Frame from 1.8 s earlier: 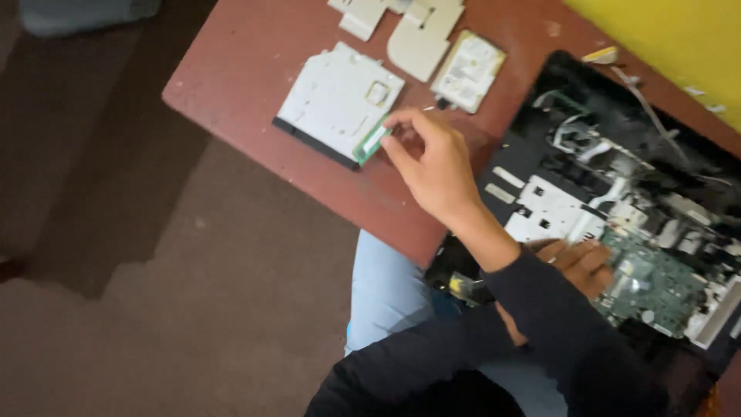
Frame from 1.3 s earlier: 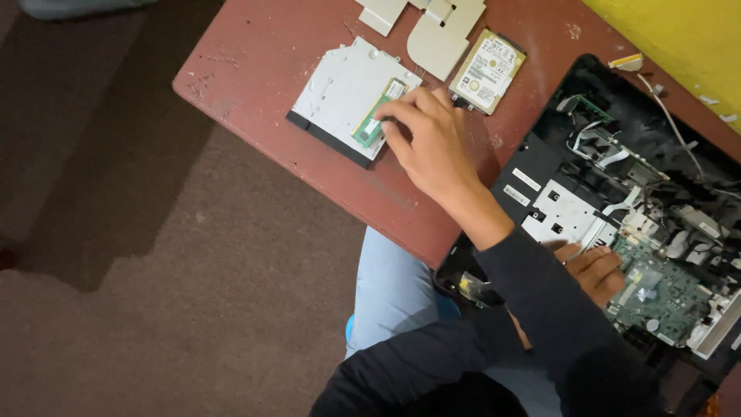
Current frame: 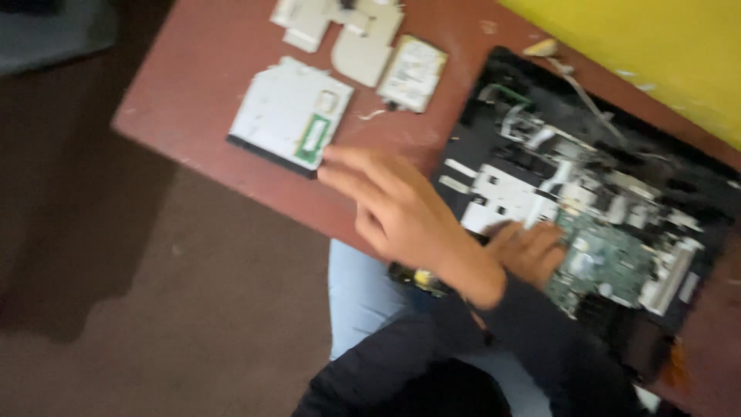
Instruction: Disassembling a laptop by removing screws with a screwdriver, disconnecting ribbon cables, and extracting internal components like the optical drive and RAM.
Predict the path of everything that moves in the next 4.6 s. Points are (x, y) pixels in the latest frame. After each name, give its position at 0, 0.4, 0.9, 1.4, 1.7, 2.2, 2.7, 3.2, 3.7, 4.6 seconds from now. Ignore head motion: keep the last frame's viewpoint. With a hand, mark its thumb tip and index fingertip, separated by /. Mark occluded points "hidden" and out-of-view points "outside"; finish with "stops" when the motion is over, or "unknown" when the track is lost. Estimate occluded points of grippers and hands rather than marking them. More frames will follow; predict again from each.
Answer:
left hand: (550, 242)/(566, 252) (556, 263)/(580, 250) (558, 260)/(581, 244) (567, 248)/(594, 242) (566, 243)/(593, 245) (562, 240)/(582, 242) (565, 242)/(580, 243) (569, 239)/(563, 252) (567, 233)/(573, 244) (585, 246)/(576, 253)
right hand: (362, 195)/(318, 174) (590, 342)/(564, 324) (601, 335)/(599, 324) (615, 331)/(601, 329) (616, 330)/(612, 325) (609, 331)/(610, 324) (609, 333)/(612, 325) (633, 340)/(616, 336) (700, 367)/(665, 374) outside

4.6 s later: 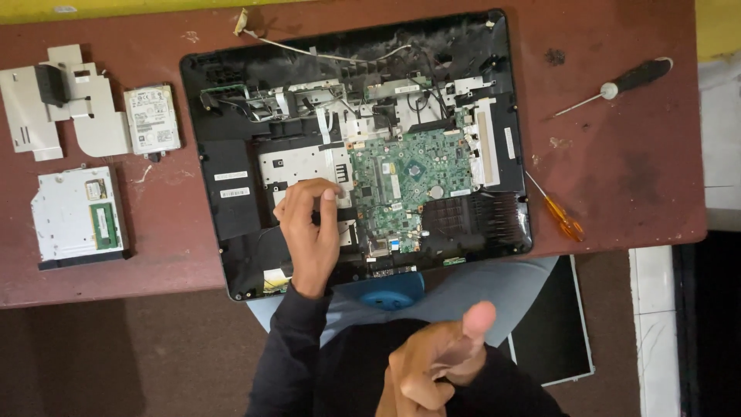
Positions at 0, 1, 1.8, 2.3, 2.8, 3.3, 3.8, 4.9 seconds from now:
right hand: (488, 301)/(453, 392) (419, 151)/(413, 143) (425, 130)/(421, 117) (432, 117)/(430, 114) (428, 145)/(419, 133) (453, 142)/(426, 136) (474, 131)/(436, 123) (447, 166)/(416, 144)

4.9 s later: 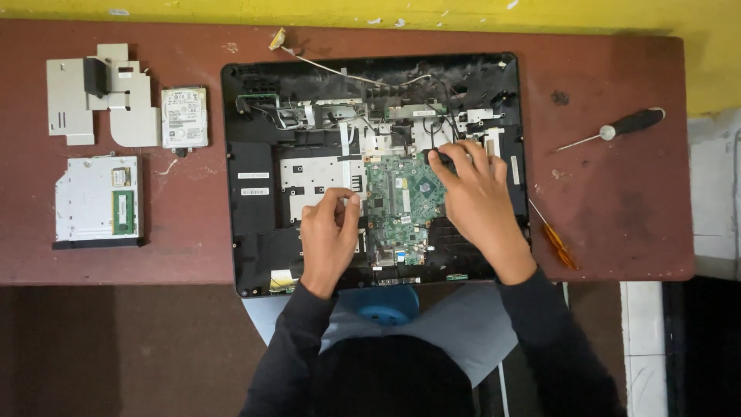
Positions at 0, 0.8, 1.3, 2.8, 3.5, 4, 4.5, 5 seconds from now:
black looped cable with connector: (440, 124) (440, 124) (430, 111) (435, 128) (444, 131) stops
left hand: (352, 200)/(354, 201) (354, 200)/(355, 201) (354, 200)/(356, 200) (361, 200)/(362, 201) (392, 115)/(389, 111) (365, 116)/(364, 116) (362, 118)/(360, 117) (359, 112)/(355, 112)
right hand: (459, 187)/(431, 164) (459, 159)/(457, 139) (440, 123)/(445, 121) (439, 139)/(441, 134) (446, 150)/(453, 147) stops

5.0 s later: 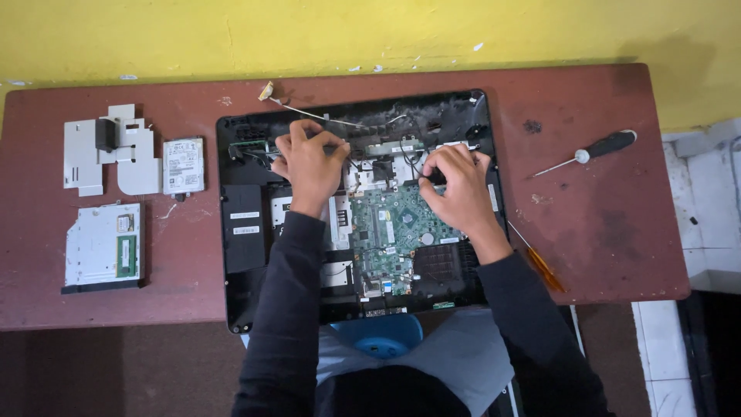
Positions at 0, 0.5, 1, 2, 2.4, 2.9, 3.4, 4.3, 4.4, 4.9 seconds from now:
black looped cable with connector: (415, 167) (415, 168) (413, 168) (415, 168) (414, 168) (416, 170) (415, 171) (425, 157) stops
left hand: (344, 149)/(339, 149) (342, 151)/(342, 151) (356, 146)/(355, 138) (363, 113)/(375, 105) (353, 104)/(371, 100) (356, 99)/(371, 92) (386, 155)/(396, 143) (401, 142)/(409, 129) (397, 139)/(405, 117) (405, 160)/(404, 163)
right hand: (423, 180)/(427, 178) (423, 180)/(427, 179) (422, 181)/(428, 180) (423, 182)/(429, 179) (424, 181)/(428, 179) (424, 181)/(427, 181) (423, 184)/(423, 181) (435, 166)/(440, 157) (439, 164)/(445, 154) (448, 156)/(451, 147)

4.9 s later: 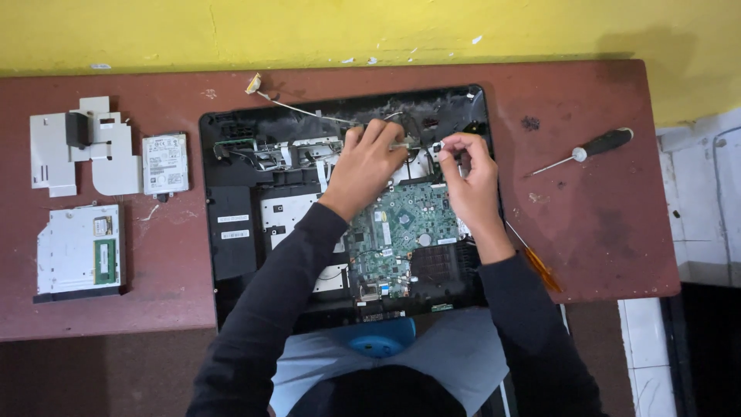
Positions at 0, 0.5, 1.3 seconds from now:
right hand: (445, 153)/(447, 143) (463, 145)/(456, 137) (425, 159)/(418, 159)

